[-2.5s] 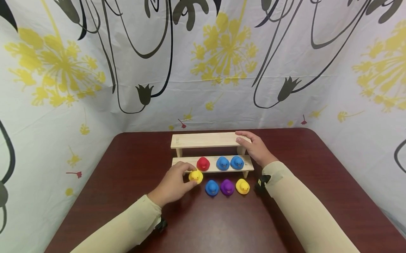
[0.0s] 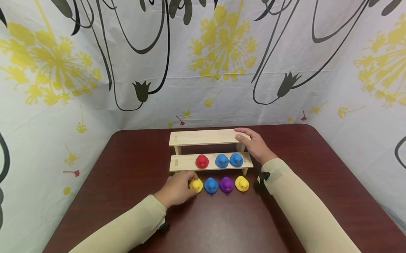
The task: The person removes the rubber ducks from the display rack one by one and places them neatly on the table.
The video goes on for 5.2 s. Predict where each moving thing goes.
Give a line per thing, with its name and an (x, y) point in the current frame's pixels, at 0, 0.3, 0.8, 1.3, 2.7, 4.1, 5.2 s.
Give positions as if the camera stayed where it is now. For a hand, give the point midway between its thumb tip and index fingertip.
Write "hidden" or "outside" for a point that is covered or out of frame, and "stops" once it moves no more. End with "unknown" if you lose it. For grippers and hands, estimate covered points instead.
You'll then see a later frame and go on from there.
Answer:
red rubber duck: (202, 161) (202, 161) (202, 161) (202, 161) (202, 161) (202, 174) (202, 185)
left hand: (201, 187) (201, 184) (199, 171) (201, 166) (207, 162) (207, 176) (208, 186)

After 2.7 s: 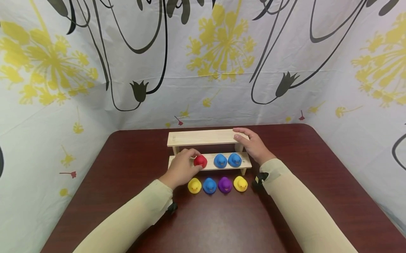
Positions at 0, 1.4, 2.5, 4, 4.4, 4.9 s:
red rubber duck: (200, 162) (201, 175) (201, 186) (203, 197) stops
left hand: (205, 162) (206, 176) (206, 186) (210, 198) (209, 199) (209, 201)

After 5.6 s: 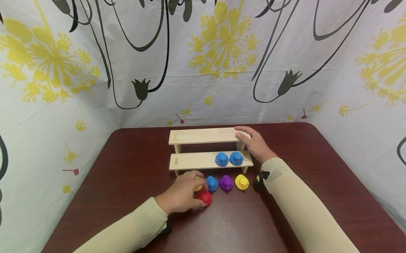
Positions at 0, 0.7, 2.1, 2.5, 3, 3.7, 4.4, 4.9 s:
left hand: (210, 198) (190, 147) (186, 132) stops
right hand: (239, 132) (239, 131) (240, 132) (239, 132) (239, 131) (242, 128) (230, 153) (226, 159)

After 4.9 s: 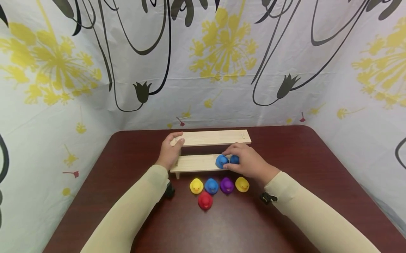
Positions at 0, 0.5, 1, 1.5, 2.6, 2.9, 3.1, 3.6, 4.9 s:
blue rubber duck: (222, 162) (222, 161) (222, 161) (223, 160) (223, 177) (223, 183) (223, 187) (222, 194) (221, 201)
right hand: (227, 161) (226, 163) (226, 162) (228, 162) (228, 180) (227, 185) (226, 189) (225, 196) (224, 202)

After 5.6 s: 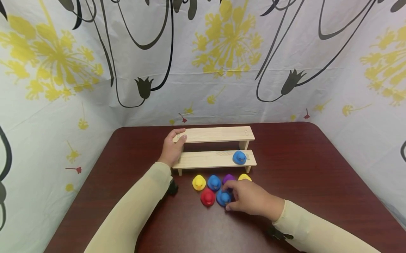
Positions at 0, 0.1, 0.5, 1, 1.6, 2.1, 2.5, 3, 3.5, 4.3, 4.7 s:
blue rubber duck: (240, 157) (240, 157) (240, 157) (240, 157) (239, 157) (239, 157) (240, 159) (241, 163) (240, 169) (239, 175) (240, 181)
right hand: (228, 200) (229, 199) (235, 184) (244, 163) (245, 158) (245, 159) (245, 160) (245, 164) (244, 171) (244, 178) (245, 183)

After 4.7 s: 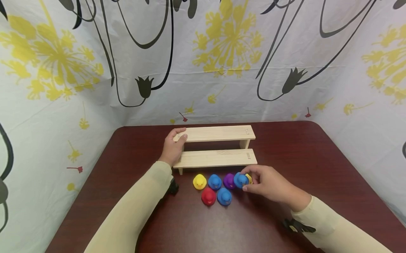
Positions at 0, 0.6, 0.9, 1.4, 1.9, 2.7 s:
blue rubber duck: (240, 181) (241, 189) (241, 193) stops
right hand: (245, 183) (245, 192) (244, 195) (245, 197) stops

